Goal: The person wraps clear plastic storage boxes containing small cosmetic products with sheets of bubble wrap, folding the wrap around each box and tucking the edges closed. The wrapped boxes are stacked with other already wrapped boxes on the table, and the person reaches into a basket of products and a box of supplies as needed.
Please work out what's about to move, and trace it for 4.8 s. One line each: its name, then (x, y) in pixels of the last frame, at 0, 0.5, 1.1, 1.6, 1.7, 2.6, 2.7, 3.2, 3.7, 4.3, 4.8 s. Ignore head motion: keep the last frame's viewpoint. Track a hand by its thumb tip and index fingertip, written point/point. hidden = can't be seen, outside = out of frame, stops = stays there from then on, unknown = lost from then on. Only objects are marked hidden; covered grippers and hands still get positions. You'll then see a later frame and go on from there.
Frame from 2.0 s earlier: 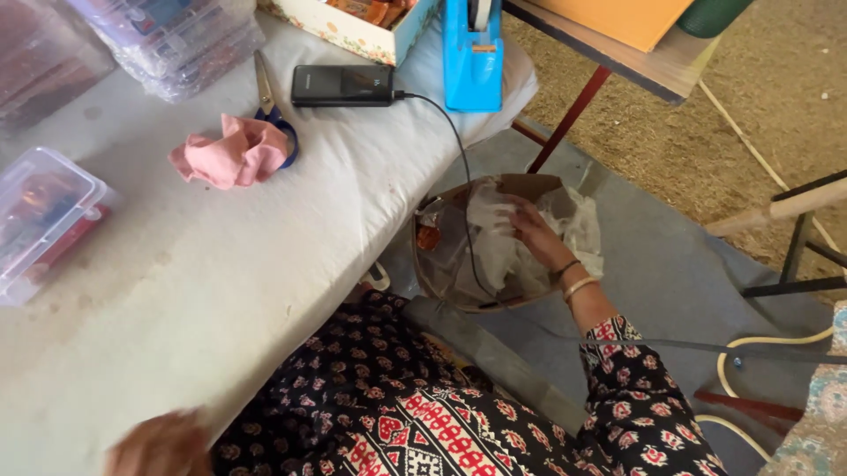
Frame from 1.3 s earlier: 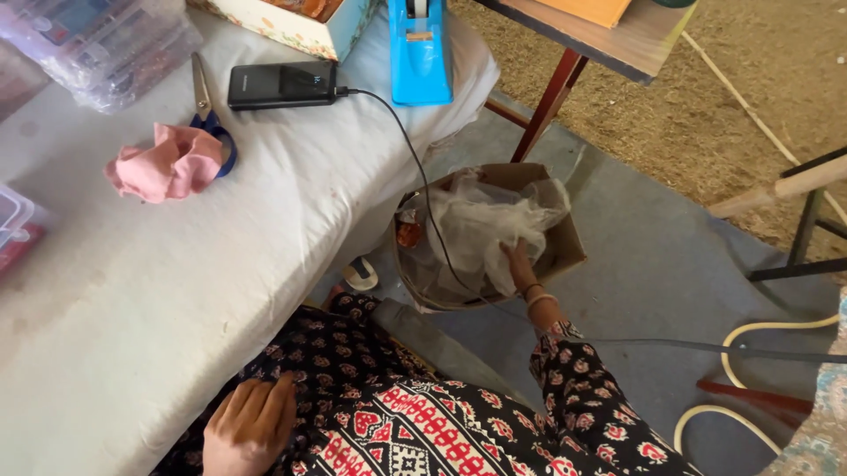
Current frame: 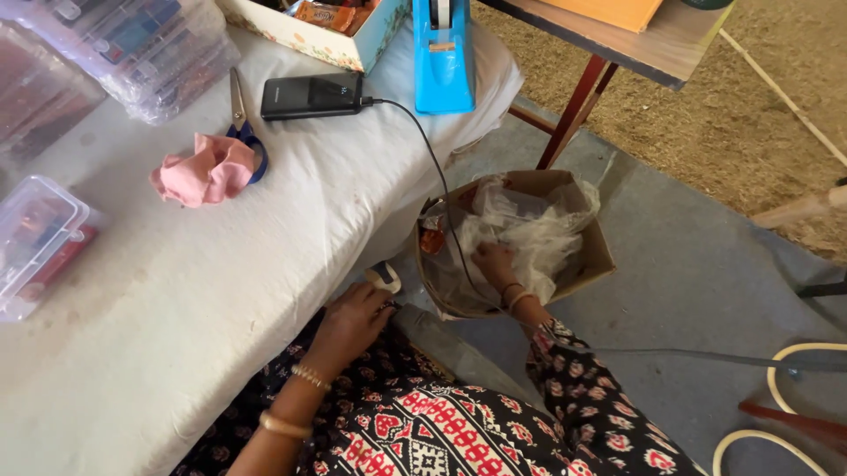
bubble wrap sheet: (450, 264) (442, 236) (439, 238) (388, 262) (374, 278) (142, 255) (150, 248) (101, 262) (42, 229) (72, 261) (86, 216)
crumpled clear plastic bag: (527, 241) (517, 240) (543, 230) (529, 225) (533, 228) (535, 213) stops
left hand: (390, 312)/(390, 295) (451, 285)/(448, 249) (426, 273)/(429, 247) (357, 317)/(357, 285) (327, 339)/(330, 302) (141, 368)/(7, 325) (148, 365)/(36, 326) outside outside (4, 274)/outside (21, 280)/outside
right hand: (472, 257)/(478, 252) (446, 263)/(453, 247) (532, 272)/(532, 261) (510, 278)/(516, 266) (509, 280)/(514, 268) (276, 380)/(255, 326) (218, 341)/(186, 288) (133, 204)/(140, 165) (45, 162)/(38, 128) outside (14, 168)/outside

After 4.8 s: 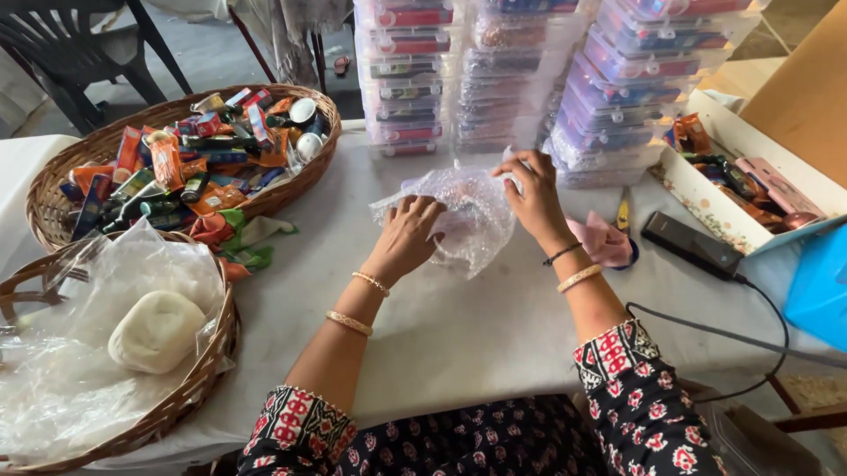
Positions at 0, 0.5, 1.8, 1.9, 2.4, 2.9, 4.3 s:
bubble wrap sheet: (457, 214) (457, 208) (454, 203) (454, 197) (462, 183) (467, 190) (450, 184)
left hand: (440, 236)/(443, 207) (428, 256)/(438, 197) (434, 250)/(440, 192) (430, 246)/(436, 190) (452, 235)/(425, 187) (468, 258)/(466, 240) (421, 199)/(416, 198)
right hand: (500, 183)/(495, 175) (488, 213)/(490, 199) (538, 170)/(542, 164) (552, 162)/(553, 153) (512, 200)/(518, 189) (533, 177)/(537, 164) (510, 180)/(511, 173)

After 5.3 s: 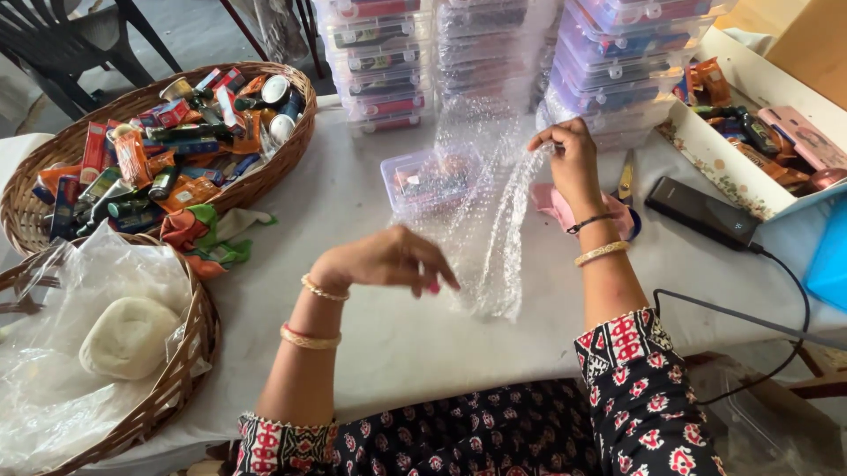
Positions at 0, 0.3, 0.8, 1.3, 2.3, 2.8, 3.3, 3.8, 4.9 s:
bubble wrap sheet: (487, 205) (486, 204) (476, 212) (471, 218) (441, 220) (438, 219) (430, 214) (434, 219) (440, 204)
left hand: (432, 285)/(455, 273) (432, 221)/(438, 200) (394, 227)/(399, 222) (405, 203)/(397, 186) (369, 196)/(376, 179) (360, 196)/(365, 181) (346, 190)/(343, 176) (361, 202)/(348, 176) (486, 165)/(464, 156)
right hand: (552, 151)/(535, 143) (554, 131)/(561, 118) (550, 133)/(550, 130) (524, 135)/(551, 98) (449, 143)/(448, 127) (485, 150)/(497, 129) (500, 158)/(499, 154) (495, 156)/(496, 145) (481, 141)/(480, 127)

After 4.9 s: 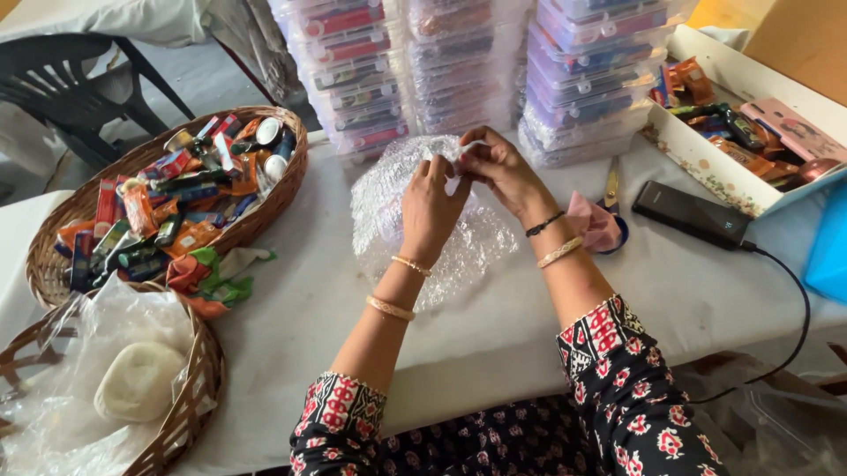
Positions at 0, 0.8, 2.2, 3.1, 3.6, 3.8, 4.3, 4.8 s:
bubble wrap sheet: (430, 222) (434, 230) (439, 231) (435, 234) (433, 234) (434, 233) (449, 226) (453, 224)
left hand: (471, 180)/(448, 174) (455, 176)/(449, 180) (472, 185)/(472, 180) (297, 206)/(298, 206) (278, 230)/(273, 236) (334, 215)/(325, 218) (364, 207)/(362, 207) (365, 203)/(358, 195)
right hand: (464, 157)/(462, 144) (459, 165)/(464, 149) (502, 125)/(509, 117) (462, 183)/(463, 175) (468, 173)/(474, 168) (465, 167)/(480, 162) (481, 176)/(484, 151) (489, 177)/(493, 152)

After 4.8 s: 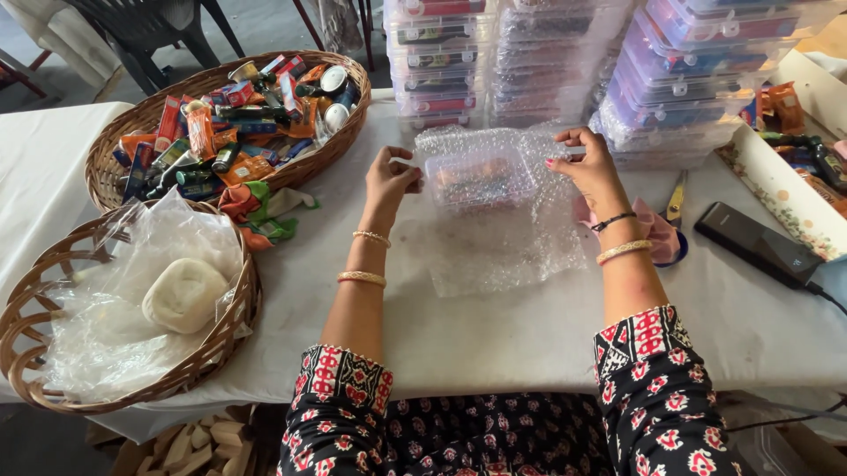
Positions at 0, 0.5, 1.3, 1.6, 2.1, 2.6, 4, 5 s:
left hand: (417, 166)/(411, 157) (412, 161)/(404, 148) (474, 165)/(464, 140) (464, 161)/(454, 146) (476, 160)/(464, 142) (476, 164)/(461, 142) (461, 161)/(461, 152) (330, 165)/(331, 142)
right hand: (548, 164)/(558, 139) (571, 149)/(572, 130) (484, 158)/(486, 164) (499, 148)/(494, 156) (490, 154)/(487, 160) (490, 151)/(486, 161) (481, 169)/(487, 156) (497, 152)/(511, 143)

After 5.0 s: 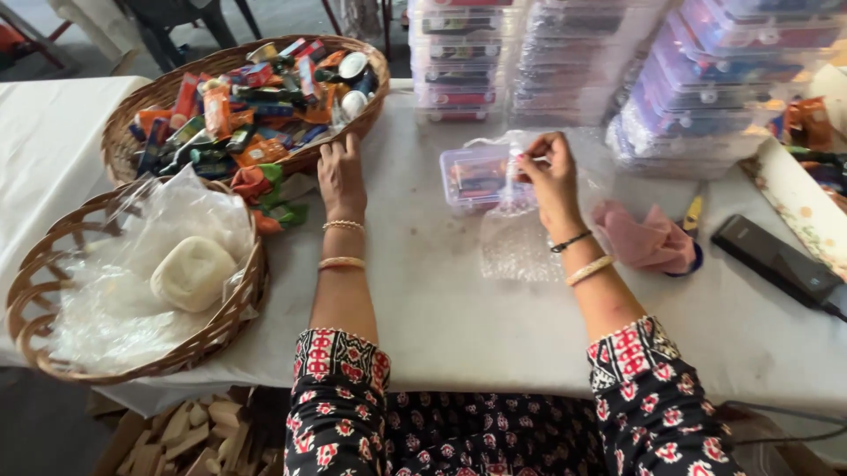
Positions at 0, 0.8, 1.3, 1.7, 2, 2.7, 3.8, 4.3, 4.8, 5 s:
bubble wrap sheet: (532, 209) (532, 208) (539, 205) (543, 205) (538, 213) (542, 181) (537, 187) stops
left hand: (351, 160)/(353, 137) (349, 181)/(349, 146) (410, 158)/(415, 142) (486, 166)/(487, 149) (474, 156)/(473, 143) (482, 162)/(480, 141) (475, 152)/(473, 131) (483, 170)/(485, 139) (497, 177)/(499, 137) (490, 170)/(493, 137)
right hand: (520, 156)/(534, 148) (509, 160)/(513, 149) (497, 167)/(504, 161) (495, 161)/(495, 152) (514, 152)/(520, 139) (541, 414)/(538, 397) (831, 402)/(755, 397) (537, 164)/(529, 168) (497, 177)/(511, 163) (511, 173)/(516, 162)

